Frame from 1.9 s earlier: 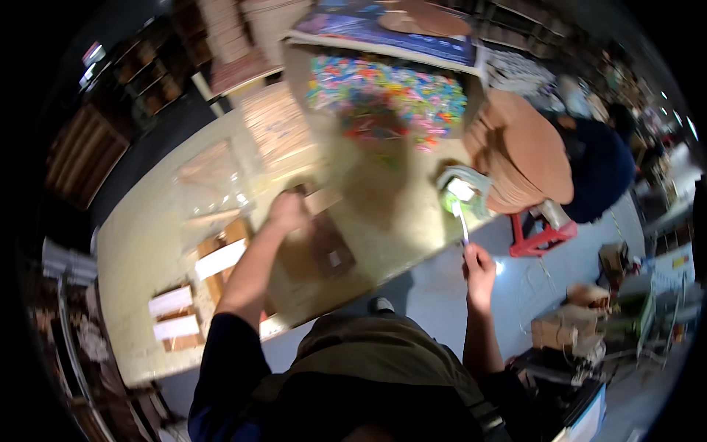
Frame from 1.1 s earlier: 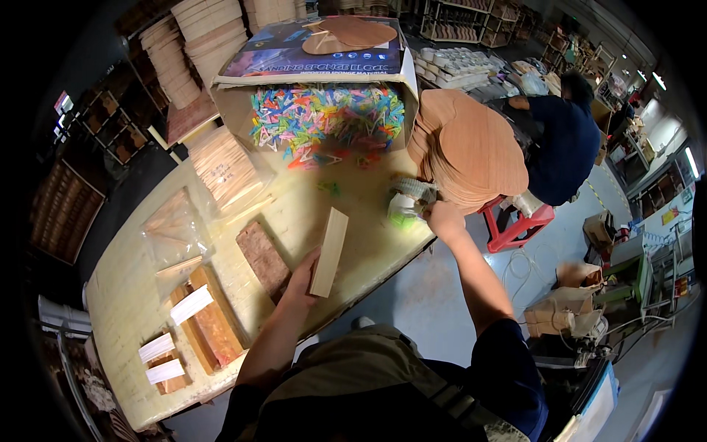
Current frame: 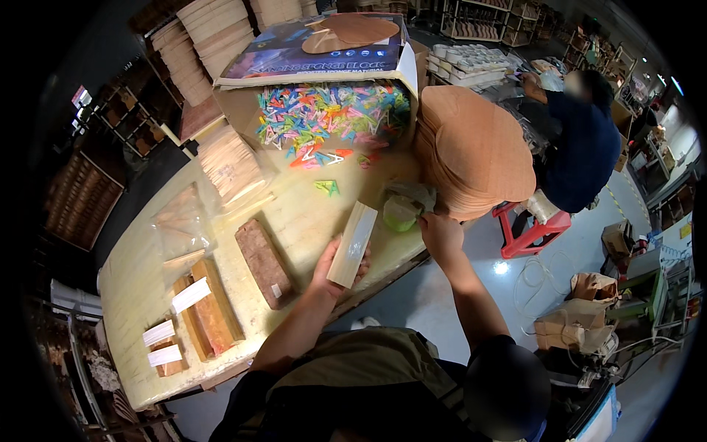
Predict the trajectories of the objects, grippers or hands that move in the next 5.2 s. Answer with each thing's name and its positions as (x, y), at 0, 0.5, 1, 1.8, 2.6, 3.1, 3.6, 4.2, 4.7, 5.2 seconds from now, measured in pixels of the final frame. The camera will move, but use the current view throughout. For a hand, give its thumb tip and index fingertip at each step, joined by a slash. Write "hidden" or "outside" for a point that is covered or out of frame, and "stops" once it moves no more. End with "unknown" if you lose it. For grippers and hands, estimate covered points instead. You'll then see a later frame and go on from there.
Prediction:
bundle of thin wooden strips: (352, 244) (359, 244) (352, 240) (349, 246) (323, 236) (314, 240) (313, 247) (325, 243) stops
toothbrush: (420, 219) (396, 229) (383, 244) (394, 202) (341, 287) (396, 216) (419, 215) (365, 236) (343, 284) (348, 253)
left hand: (342, 237)/(365, 244) (348, 234)/(371, 241) (341, 233)/(367, 241) (335, 241)/(360, 245) (310, 230)/(341, 230) (299, 235)/(329, 233) (299, 240)/(329, 238) (309, 236)/(339, 234) (311, 236)/(339, 234) (305, 238)/(336, 236)
right hand: (421, 221)/(426, 224) (410, 237)/(411, 234) (408, 248)/(409, 241) (409, 224)/(410, 216) (371, 281)/(369, 274) (408, 235)/(412, 228) (416, 218)/(421, 224) (386, 258)/(385, 249) (371, 279)/(370, 269) (370, 270)/(369, 259)

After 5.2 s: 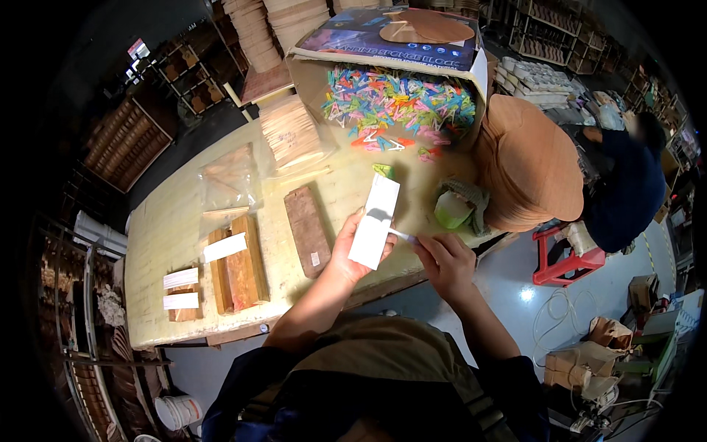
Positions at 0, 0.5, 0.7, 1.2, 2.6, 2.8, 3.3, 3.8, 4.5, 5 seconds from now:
bundle of thin wooden strips: (374, 221) (376, 227) (372, 224) (375, 227) (365, 222) (365, 219) (378, 226) (369, 230) (256, 263) (228, 273)
toothbrush: (400, 233) (416, 207) (386, 255) (438, 195) (395, 233) (385, 257) (417, 213) (429, 199) (433, 227) (420, 221)
left hand: (359, 211)/(389, 216) (361, 214)/(391, 223) (360, 213)/(389, 221) (363, 217)/(393, 227) (353, 208)/(374, 212) (357, 206)/(381, 214) (365, 215)/(394, 225) (356, 221)/(387, 231) (244, 276)/(260, 252) (228, 286)/(230, 270)
right hand: (417, 255)/(419, 243) (428, 231)/(430, 223) (416, 253)/(416, 245) (445, 226)/(447, 219) (417, 248)/(420, 238) (411, 259)/(413, 250) (426, 232)/(428, 224) (437, 223)/(439, 219) (429, 223)/(433, 222) (421, 239)/(428, 234)

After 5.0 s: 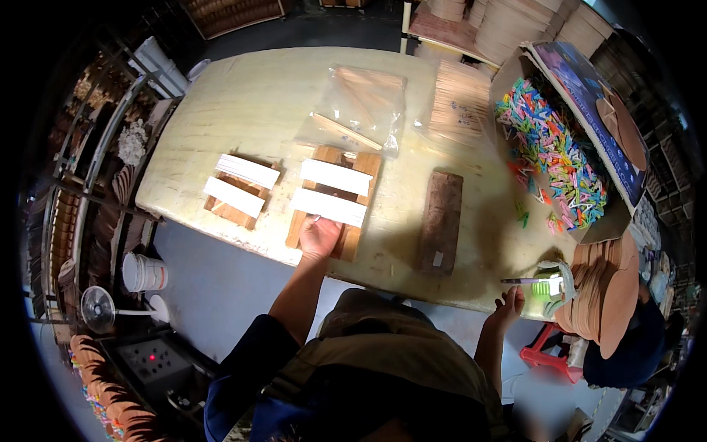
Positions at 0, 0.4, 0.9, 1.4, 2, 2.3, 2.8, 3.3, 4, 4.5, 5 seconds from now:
gray-green rag: (566, 282) (566, 282) (551, 297) (544, 305) (557, 292) (565, 284) stops
guitar-shaped wooden panel: (621, 293) (621, 293) (621, 293) (621, 293) (587, 265) (448, 249) (435, 225) (446, 222) stops
left hand: (316, 217)/(323, 198) (328, 239)/(331, 234) (536, 311)/(532, 318) (536, 326)/(535, 317) (520, 266)/(530, 270) (413, 265)/(413, 254) (400, 239)/(401, 234) (434, 234)/(430, 216) (327, 230)/(320, 226) (310, 215)/(312, 216) (453, 212)/(454, 212)
right hand: (514, 292)/(517, 289) (528, 324)/(534, 327) (548, 318)/(543, 318) (559, 330)/(556, 329) (592, 338)/(587, 341) (488, 298)/(480, 305) (493, 272)/(487, 277) (547, 251)/(552, 246) (512, 221)/(514, 215) (502, 226)/(508, 225) (498, 219)/(497, 219)

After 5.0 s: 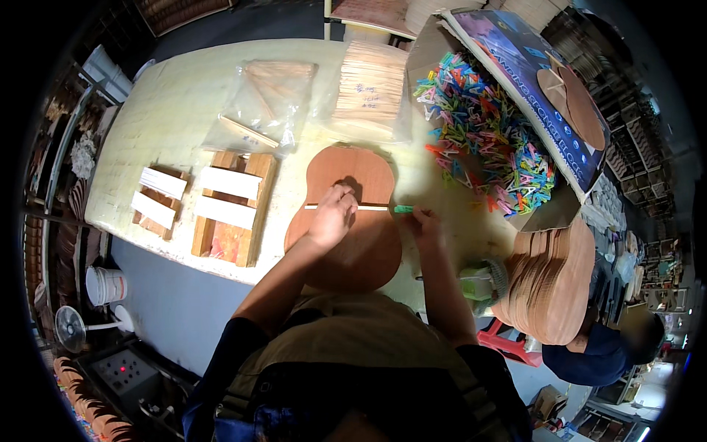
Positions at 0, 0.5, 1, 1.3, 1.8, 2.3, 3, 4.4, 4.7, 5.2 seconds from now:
yellow-green clothespin: hidden hidden hidden (365, 171) (308, 186) (302, 201) stops
small wooden rack with white strips: (158, 199) (158, 199) (158, 199) (158, 199) (158, 199) (158, 199) (158, 199) (160, 202) (171, 213) (171, 215)
left hand: (350, 207)/(351, 207) (352, 208)/(353, 209) (351, 208)/(351, 211) (351, 208)/(350, 210) (355, 213)/(359, 205) (353, 214)/(354, 210) (349, 219)/(350, 217) (168, 235)/(164, 238) (183, 237)/(185, 239) (162, 231)/(163, 234)
right hand: (416, 207)/(415, 207) (404, 214)/(404, 213) (434, 178)/(446, 171) (373, 162)/(379, 152) (296, 180)/(296, 178) (311, 179)/(309, 173) (412, 94)/(417, 84) (446, 215)/(452, 209) (455, 230)/(457, 225) (457, 240)/(458, 233)

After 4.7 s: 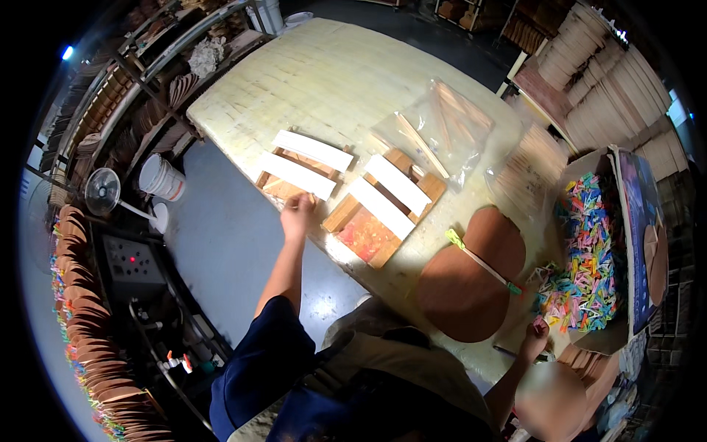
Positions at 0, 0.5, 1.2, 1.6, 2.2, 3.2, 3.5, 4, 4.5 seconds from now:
thin wooden brace strip: hidden hidden (465, 291) (465, 291) (471, 302) (469, 294) (468, 291) (465, 289) (449, 283)
pink clothespin: (538, 328) (538, 326) (528, 331) (531, 330) (524, 337) (524, 337) (524, 337) (504, 320) (494, 317)
orange clothespin: hidden hidden (521, 290) (521, 290) (531, 275) (427, 266) stops
left hand: (304, 196)/(302, 198) (281, 176)/(279, 179) (464, 290)/(465, 290) (466, 292)/(467, 291) (471, 302)/(472, 300) (474, 299)/(482, 292) (472, 295)/(479, 285) (462, 344)/(489, 312) (461, 340)/(486, 310)
right hand: (533, 322)/(536, 319) (529, 330)/(533, 325) (509, 328)/(511, 329) (507, 323)/(505, 323) (530, 279)/(534, 272) (420, 268)/(417, 261) (523, 279)/(531, 269) (512, 321)/(504, 315) (513, 325)/(505, 318)

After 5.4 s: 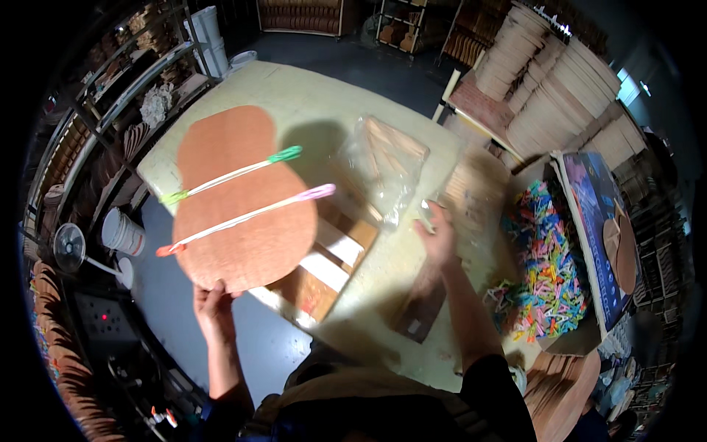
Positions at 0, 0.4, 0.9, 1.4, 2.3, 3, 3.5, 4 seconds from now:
guitar-shaped wooden panel: (241, 201) (196, 191) (220, 173) (254, 140) (320, 160) stops
clear plastic bag of wooden strips: (384, 168) (383, 157) (433, 172) (425, 181) stops
guitar-shaped wooden panel: (569, 398) (569, 398) (569, 398) (569, 398) (569, 398) (569, 399) (494, 341) (422, 305)
left hand: (219, 283)/(216, 272) (188, 267)/(186, 257) (200, 236)/(200, 230) (232, 190)/(232, 185) (398, 234)/(397, 210) (516, 419)/(532, 416) (450, 342)/(456, 319) (387, 303)/(381, 286)
right hand: (419, 223)/(431, 204) (342, 174)/(336, 152) (402, 189)/(401, 179) (361, 215)/(362, 208) (567, 358)/(578, 354) (568, 427)/(566, 432) (501, 395)/(507, 387) (465, 324)/(469, 321)

